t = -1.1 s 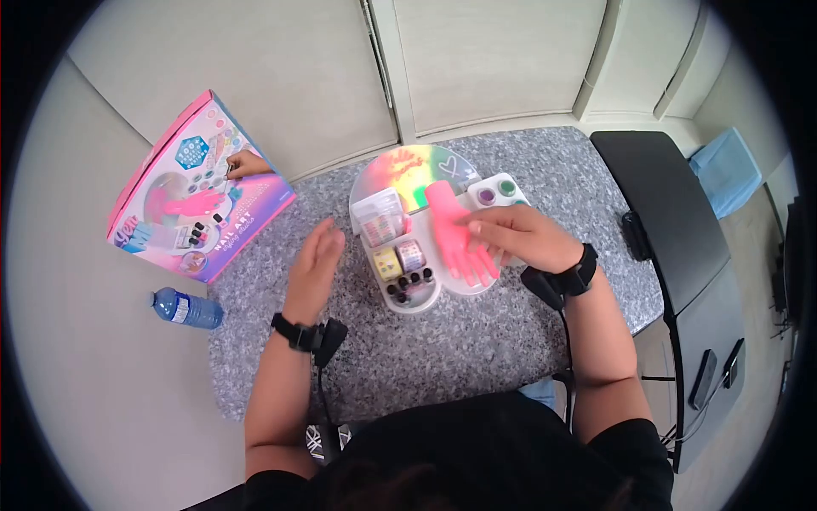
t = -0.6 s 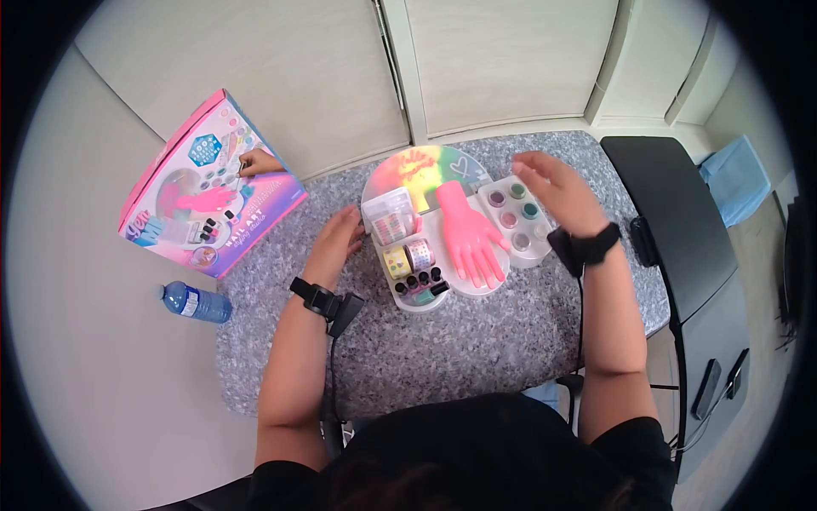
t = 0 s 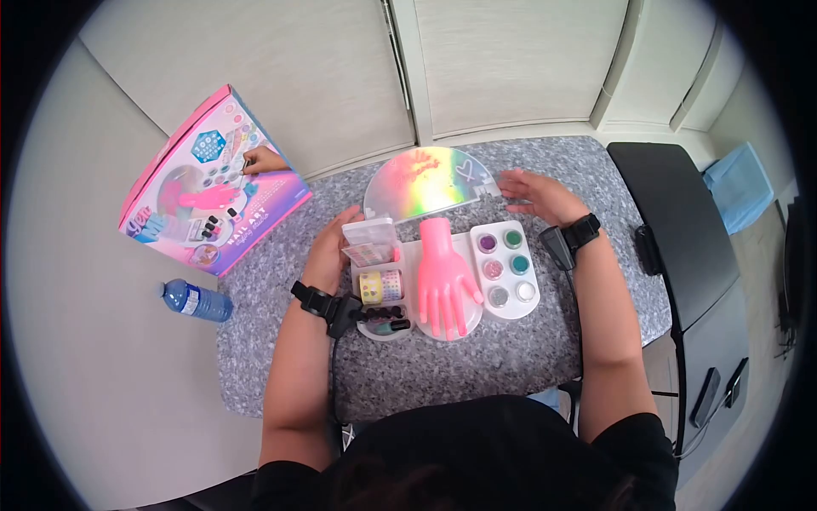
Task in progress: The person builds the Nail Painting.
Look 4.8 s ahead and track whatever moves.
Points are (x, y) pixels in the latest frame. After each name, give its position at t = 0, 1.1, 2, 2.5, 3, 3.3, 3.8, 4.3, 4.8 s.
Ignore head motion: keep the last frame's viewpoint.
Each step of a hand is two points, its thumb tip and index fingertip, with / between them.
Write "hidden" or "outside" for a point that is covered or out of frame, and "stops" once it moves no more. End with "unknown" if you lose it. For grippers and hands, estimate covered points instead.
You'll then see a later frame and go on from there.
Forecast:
white nail art station tray with pink practice hand: (444, 278) (443, 283) (443, 283) (444, 286) (444, 228) (444, 230) (444, 230) (445, 230) (448, 215)
holographic semicircular backdrop panel: (429, 181) (430, 201) (435, 213) (431, 209) (432, 152) (434, 154) (434, 154) (434, 154) (436, 142)
teal nail polish bottle with black cap: (392, 327) (392, 327) (392, 327) (392, 327) (392, 327) (389, 309) (382, 270) (386, 264) (386, 264)
left hand: (343, 214)/(356, 204) (349, 234)/(354, 225) (346, 250)/(350, 241) (327, 262)/(342, 259) (357, 236)/(344, 211) (410, 272)/(414, 257) (384, 266)/(385, 257) (349, 245)/(348, 233) (322, 231)/(354, 225)
right hand: (516, 165)/(501, 172) (506, 211)/(500, 212) (506, 223)/(506, 224) (534, 233)/(526, 234) (546, 193)/(532, 185) (544, 197)/(532, 191) (540, 201)/(528, 199) (540, 202)/(528, 199) (548, 195)/(530, 191)

